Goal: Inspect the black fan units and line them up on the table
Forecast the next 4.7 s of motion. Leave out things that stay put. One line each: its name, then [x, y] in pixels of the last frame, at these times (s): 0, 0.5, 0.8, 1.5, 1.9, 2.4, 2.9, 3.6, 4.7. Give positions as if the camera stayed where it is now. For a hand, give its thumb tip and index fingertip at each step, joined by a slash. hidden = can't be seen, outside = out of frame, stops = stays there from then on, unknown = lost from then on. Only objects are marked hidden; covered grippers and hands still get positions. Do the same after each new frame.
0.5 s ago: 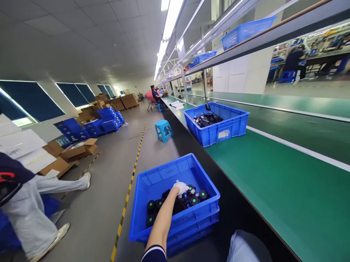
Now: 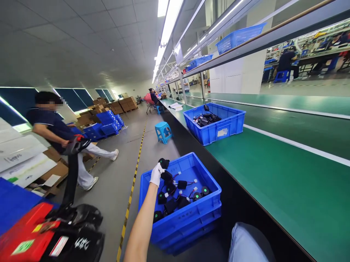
black fan unit with cable and driver box: [164, 164] [250, 192] outside hidden hidden hidden hidden hidden hidden
left hand: [162, 158]/[164, 164] [248, 209]/[251, 221] outside unknown

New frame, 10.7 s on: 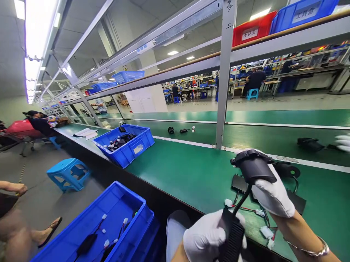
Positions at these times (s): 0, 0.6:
left hand: [224, 235]/[245, 226] [225, 182]/[232, 194]
right hand: [252, 176]/[246, 151] [246, 166]/[247, 154]

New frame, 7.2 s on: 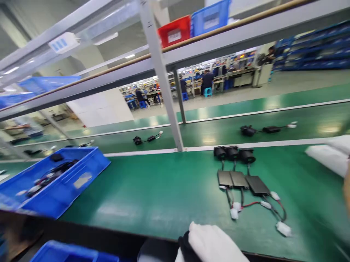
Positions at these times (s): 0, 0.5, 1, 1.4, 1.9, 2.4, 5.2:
black fan unit with cable and driver box: hidden [214, 244] outside outside [186, 201] [202, 168] hidden

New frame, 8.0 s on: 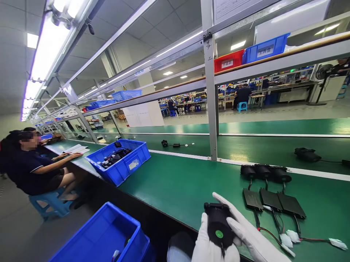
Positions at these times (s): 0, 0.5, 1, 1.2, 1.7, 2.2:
black fan unit with cable and driver box: [219, 224] [224, 222] [225, 234] [225, 239] [210, 253] [226, 191]
left hand: [204, 207]/[224, 218] [206, 215]/[238, 225] [208, 213]/[231, 216] [212, 227]/[223, 228] [212, 235]/[220, 230] [215, 209]/[237, 237]
right hand: [225, 215]/[211, 197] [228, 209]/[213, 200] [237, 250]/[219, 199] [226, 249]/[215, 217] [223, 250]/[222, 212] [213, 211]/[210, 175]

